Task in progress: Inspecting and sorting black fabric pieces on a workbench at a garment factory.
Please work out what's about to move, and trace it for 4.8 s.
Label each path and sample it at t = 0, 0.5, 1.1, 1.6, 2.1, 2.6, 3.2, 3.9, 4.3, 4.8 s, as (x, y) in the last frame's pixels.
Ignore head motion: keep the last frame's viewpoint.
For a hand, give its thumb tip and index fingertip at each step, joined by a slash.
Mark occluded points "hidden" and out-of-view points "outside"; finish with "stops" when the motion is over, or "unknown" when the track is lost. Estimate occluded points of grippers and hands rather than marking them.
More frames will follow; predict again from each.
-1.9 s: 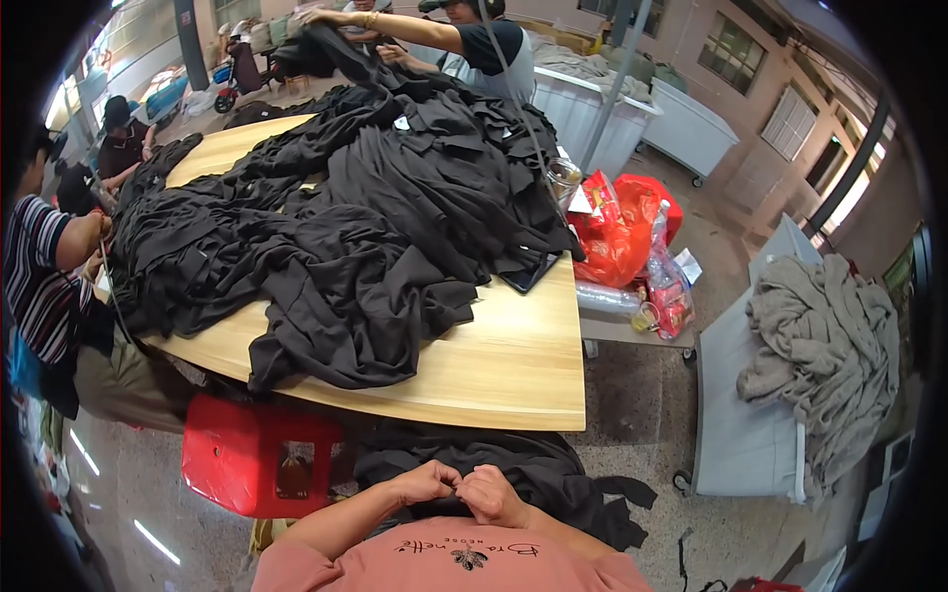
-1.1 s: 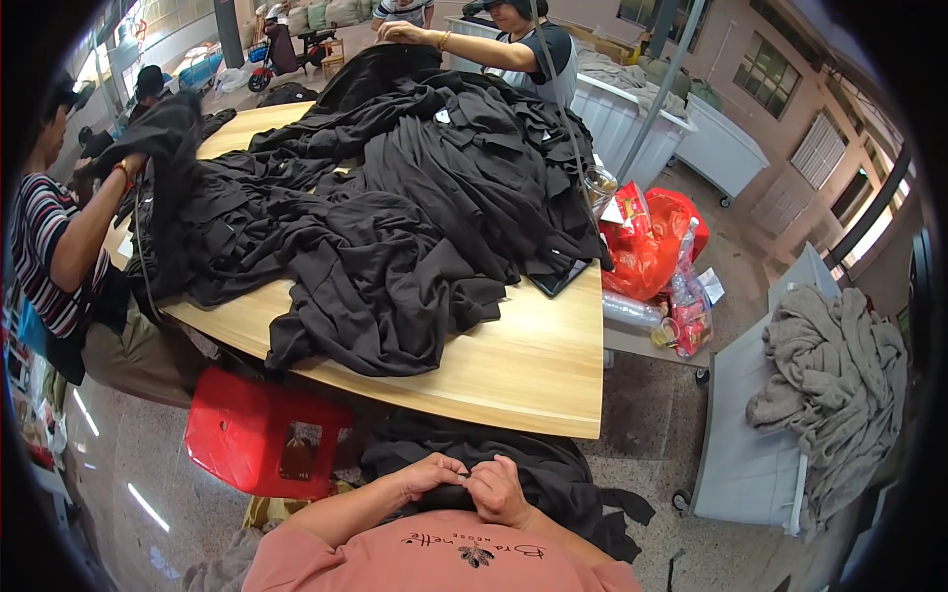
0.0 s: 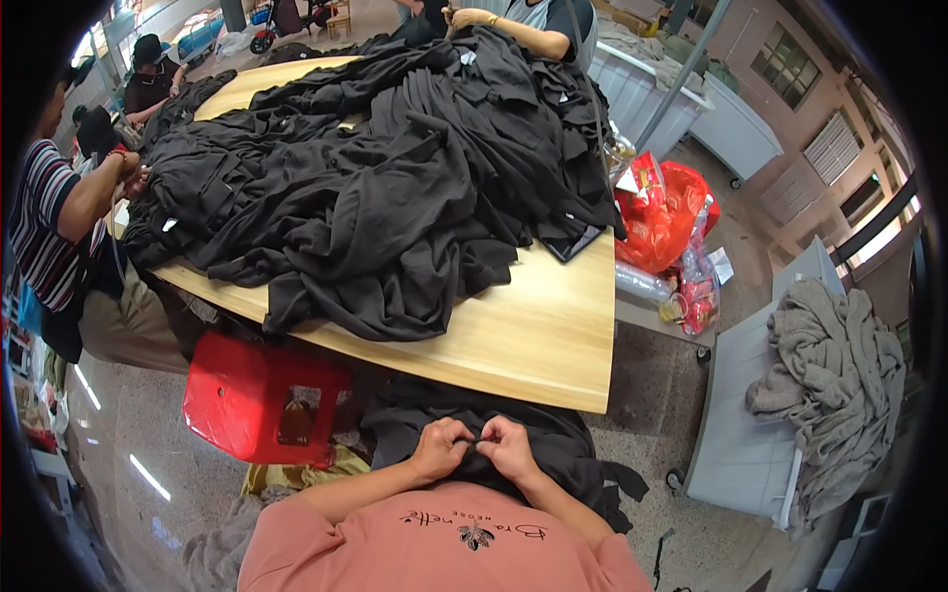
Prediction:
black buttoned garment: (489, 437) (487, 427) (473, 433) (470, 431) (473, 428) (506, 435) (507, 426) (508, 430) (505, 434) (534, 436)
left hand: (465, 441)/(467, 438) (470, 428)/(473, 423) (444, 427)/(444, 427) (441, 434)/(444, 432) (441, 435)/(443, 432) (413, 421)/(411, 417) (425, 431)/(428, 430) (411, 422)/(410, 411) (402, 424)/(399, 425) (472, 420)/(471, 411)
right hand: (477, 445)/(485, 440) (498, 428)/(499, 422) (463, 444)/(456, 434) (460, 454)/(462, 446) (458, 448)/(450, 443) (423, 446)/(427, 441) (434, 447)/(409, 435) (428, 433)/(437, 427) (439, 454)/(443, 447) unknown

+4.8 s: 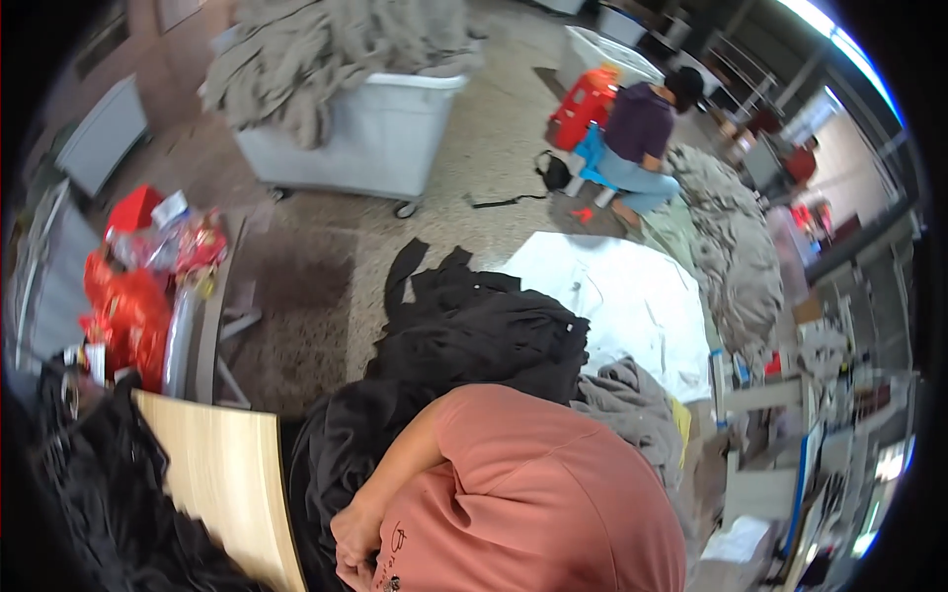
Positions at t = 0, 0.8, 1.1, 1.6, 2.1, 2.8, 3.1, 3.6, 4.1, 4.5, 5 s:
black buttoned garment: (338, 451) (334, 451) (346, 483) (341, 525) (342, 532) (350, 519) (348, 524) (343, 530) (352, 525) (349, 521) (345, 521)
left hand: (336, 524)/(330, 523) (339, 519)/(337, 517) (372, 565)/(368, 563) (376, 554)/(371, 553) (371, 557)/(370, 553) (383, 550)/(378, 545) (379, 552)/(371, 549) (360, 553)/(351, 553) (363, 562)/(357, 563) (368, 555)/(370, 558) (368, 559)/(370, 561)

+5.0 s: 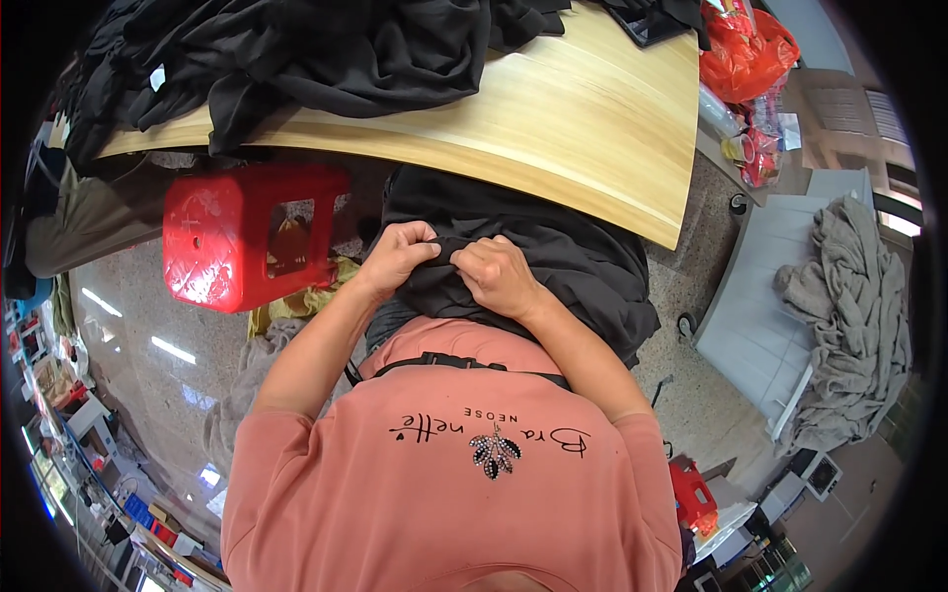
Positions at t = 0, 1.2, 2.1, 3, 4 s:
black buttoned garment: (507, 249) (499, 253) (504, 254) (656, 500) hidden
black buttoned garment: hidden hidden hidden (627, 355) (540, 292)
left hand: (438, 251)/(433, 253) (446, 264)/(445, 262) (447, 257)/(445, 249) (620, 575)/(633, 577) (464, 321)/(468, 267)
right hand: (467, 268)/(466, 268) (462, 266)/(460, 256) (473, 251)/(475, 248) (669, 460)/(684, 460) (515, 352)/(510, 311)

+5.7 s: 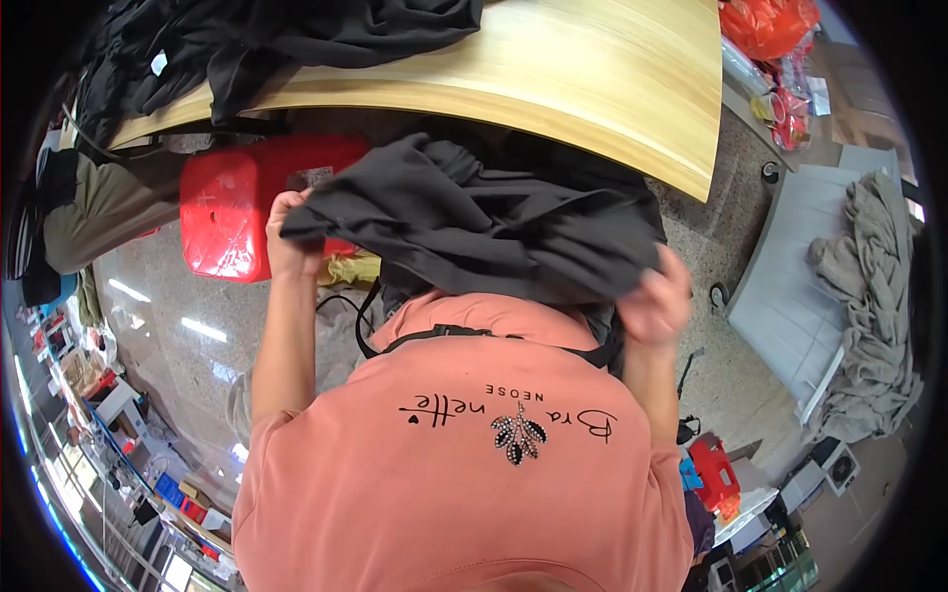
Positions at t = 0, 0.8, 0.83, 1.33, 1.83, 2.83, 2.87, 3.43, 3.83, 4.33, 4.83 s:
black buttoned garment: (474, 229) (475, 201) (473, 201) (558, 278) (498, 230) (486, 203) (486, 204) (511, 209) stops
left hand: (303, 202)/(297, 201) (300, 205)/(300, 153) (285, 208)/(284, 153) (364, 281)/(378, 242) (412, 292)/(400, 288) (466, 232)/(468, 223) (465, 230)/(467, 221) (481, 221)/(487, 215) (485, 236)/(483, 236) (479, 236)/(483, 234) (481, 223)/(486, 224)
right hand: (650, 272)/(638, 249) (566, 271)/(564, 224) (565, 270)/(563, 233) (787, 378)/(783, 373) (509, 271)/(509, 247) (473, 248)/(475, 238) (470, 249)/(473, 239) (490, 241)/(484, 241) (474, 248)/(466, 241) (490, 241)/(480, 239) (491, 234)/(486, 231)

